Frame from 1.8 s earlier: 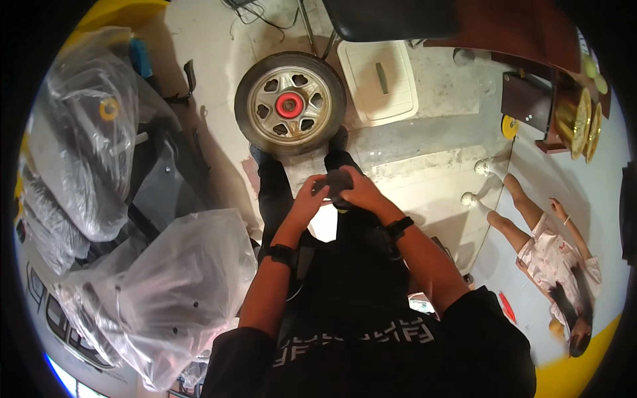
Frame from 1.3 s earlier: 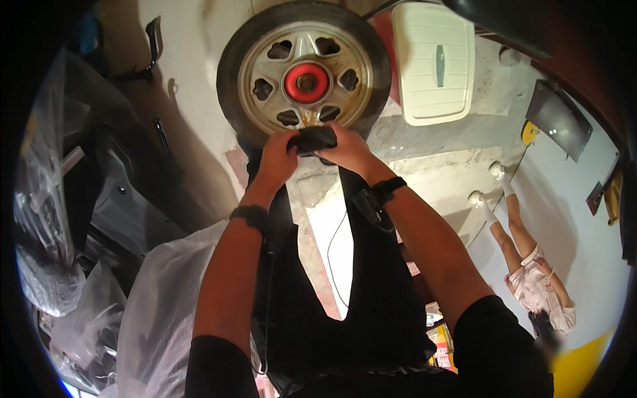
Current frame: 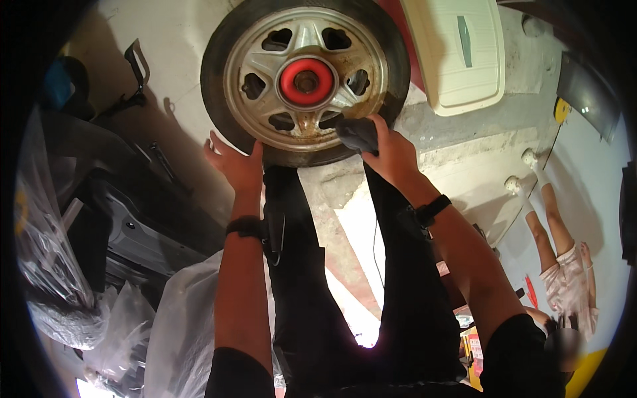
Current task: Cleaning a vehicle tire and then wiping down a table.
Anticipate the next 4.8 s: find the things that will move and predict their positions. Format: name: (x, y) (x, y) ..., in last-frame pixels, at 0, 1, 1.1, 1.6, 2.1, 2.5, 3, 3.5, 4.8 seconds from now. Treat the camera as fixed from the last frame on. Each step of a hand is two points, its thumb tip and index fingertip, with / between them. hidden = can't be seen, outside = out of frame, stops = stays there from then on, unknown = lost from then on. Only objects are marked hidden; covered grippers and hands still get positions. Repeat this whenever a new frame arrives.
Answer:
grey and yellow cleaning cloth: (358, 134) (330, 150) (345, 144) (387, 99) (365, 104) outside (205, 107) (351, 9) (393, 71)
left hand: (256, 140)/(215, 127) (237, 117)/(213, 112) (248, 136)/(223, 135) (304, 156)/(295, 154) (265, 145)/(221, 134) (273, 146)/(221, 122) (269, 144)/(220, 117) (245, 127)/(205, 92) outside/(244, 9)
right hand: (367, 155)/(372, 118) (345, 166)/(345, 131) (367, 155)/(359, 126) (414, 99)/(383, 77) (370, 119)/(371, 86) outside (217, 112)/(206, 93) (358, 24)/outside (377, 88)/(399, 61)

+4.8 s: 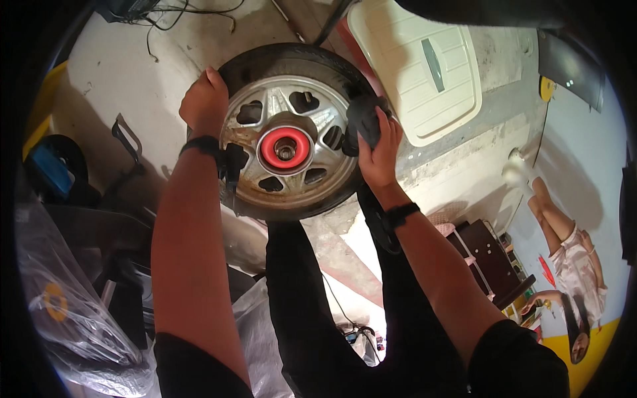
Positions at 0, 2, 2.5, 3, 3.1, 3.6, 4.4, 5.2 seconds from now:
grey and yellow cleaning cloth: (364, 119) (311, 70) (196, 48) (217, 56) (221, 57) (242, 66) (362, 104) (330, 103)
wheel with black tire and red hub: (286, 137) (270, 137) (164, 126) (262, 131) (251, 136) (276, 132) (287, 138) (287, 136)
left hand: (211, 69)/(212, 78) (192, 144)/(186, 147) (176, 142)/(172, 143) (182, 83)/(173, 84) (168, 95)/(162, 94) (217, 185)/(209, 189) (218, 57)/(210, 69) (187, 122)/(200, 127)
right hand: (353, 139)/(369, 109) (302, 110)/(295, 79) (281, 101)/(281, 75) (323, 114)/(345, 88) (314, 99)/(327, 68) (257, 95)/(233, 75) (342, 115)/(368, 95) (338, 118)/(333, 95)

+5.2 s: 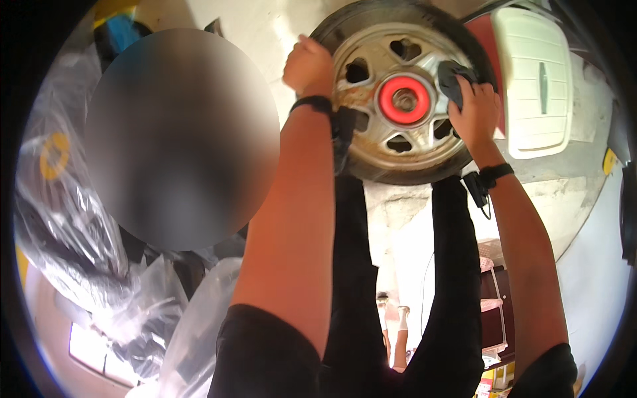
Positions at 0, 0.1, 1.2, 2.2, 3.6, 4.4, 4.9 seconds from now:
grey and yellow cleaning cloth: (455, 82) (452, 98) (400, 148) (419, 148) (435, 148) (445, 36) (475, 58)
left hand: (307, 35)/(313, 51) (304, 41)/(308, 52) outside/(324, 15) (284, 69)/(286, 78) (316, 24)/(316, 38) (330, 18)/(328, 30) (312, 37)/(311, 49)
right hand: (457, 99)/(461, 75) (451, 115)/(461, 95) (394, 163)/(407, 147) (404, 162)/(415, 160) (445, 164)/(444, 157) (456, 57)/(458, 30) (473, 77)/(483, 56)

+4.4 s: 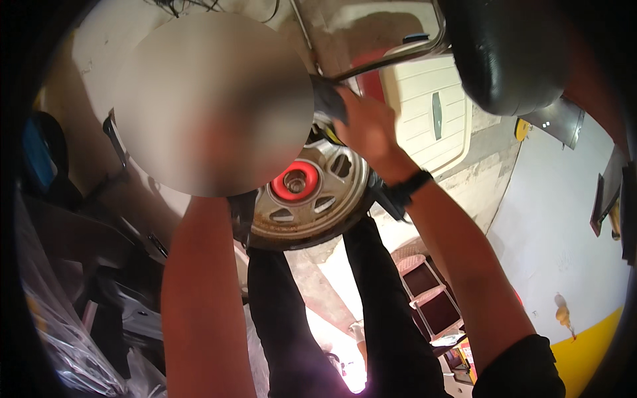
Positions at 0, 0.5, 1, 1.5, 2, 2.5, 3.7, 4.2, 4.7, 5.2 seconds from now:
grey and yellow cleaning cloth: (328, 102) (361, 114) (362, 152) (362, 185) (297, 238) (282, 241) (328, 223) (260, 256) (319, 202) (382, 147)
wheel with black tire and red hub: (291, 164) (293, 162) (289, 163) (281, 159) (275, 157) (265, 151) (267, 140) (290, 157) (275, 157) (272, 144)
left hand: (216, 109)/(217, 119) (202, 134)/(204, 141) (207, 129)/(204, 139) (207, 113)/(207, 118) (196, 126)/(197, 135) (195, 115)/(193, 125) (296, 245)/(288, 244) (198, 211)/(198, 199) (203, 191)/(184, 199) (340, 242)/(342, 241)
right hand: (341, 122)/(341, 93) (360, 134)/(369, 110) (222, 130)/(223, 111) (364, 201)/(372, 184) (298, 257)/(308, 242) (289, 256)/(293, 244) (332, 229)/(347, 217) (259, 257)/(265, 243) (322, 228)/(323, 218) (378, 174)/(390, 164)

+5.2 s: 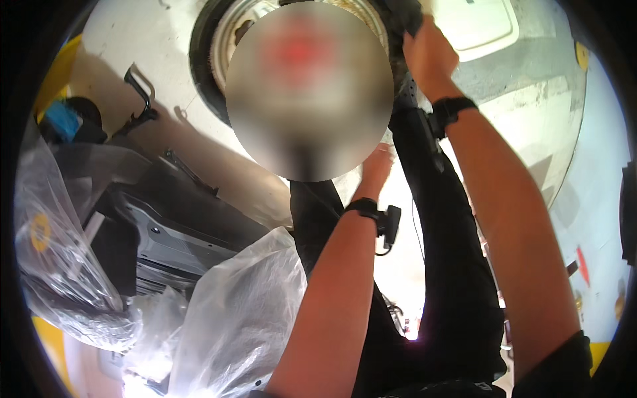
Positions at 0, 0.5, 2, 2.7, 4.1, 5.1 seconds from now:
grey and yellow cleaning cloth: (406, 18) hidden (518, 122) hidden hidden (511, 317)
left hand: (388, 146)/(392, 147) (263, 140)/(269, 138) (273, 262)/(284, 261) (228, 210)/(234, 202) (235, 209)/(232, 203) (523, 292)/(537, 268)
right hand: (412, 48)/(425, 38) (321, 127)/(335, 110) (526, 180)/(527, 152) (441, 256)/(442, 249) (447, 302)/(446, 298) (518, 319)/(519, 313)

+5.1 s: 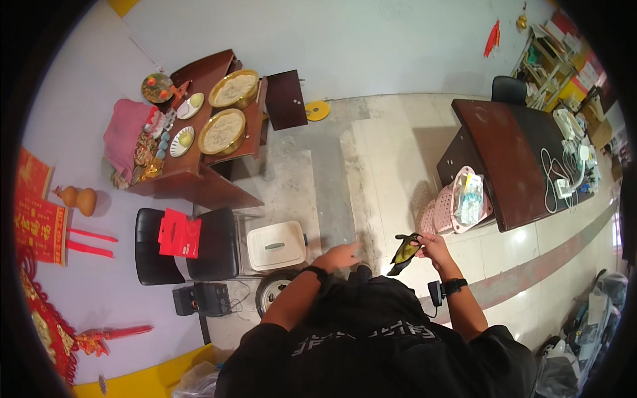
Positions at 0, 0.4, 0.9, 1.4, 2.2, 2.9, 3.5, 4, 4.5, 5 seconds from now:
grey and yellow cleaning cloth: (404, 252) (404, 211) (403, 161) (475, 136) (481, 125) (480, 134) (490, 125) (501, 121) (514, 178) (490, 187)
left hand: (359, 259)/(358, 244) (392, 230)/(396, 204) (391, 173)/(394, 165) (436, 116)/(441, 115) (467, 121)/(468, 112) (467, 135)/(473, 128) (478, 127)/(482, 116) (490, 123)/(494, 111) (501, 165)/(511, 160) (481, 172)/(495, 175)
right hand: (419, 237)/(413, 237) (414, 209)/(412, 211) (428, 149)/(423, 144) (509, 150)/(506, 146) (472, 124)/(483, 124) (469, 137)/(478, 136) (479, 125)/(487, 126) (493, 119)/(502, 120) (502, 169)/(511, 179) (481, 182)/(486, 191)

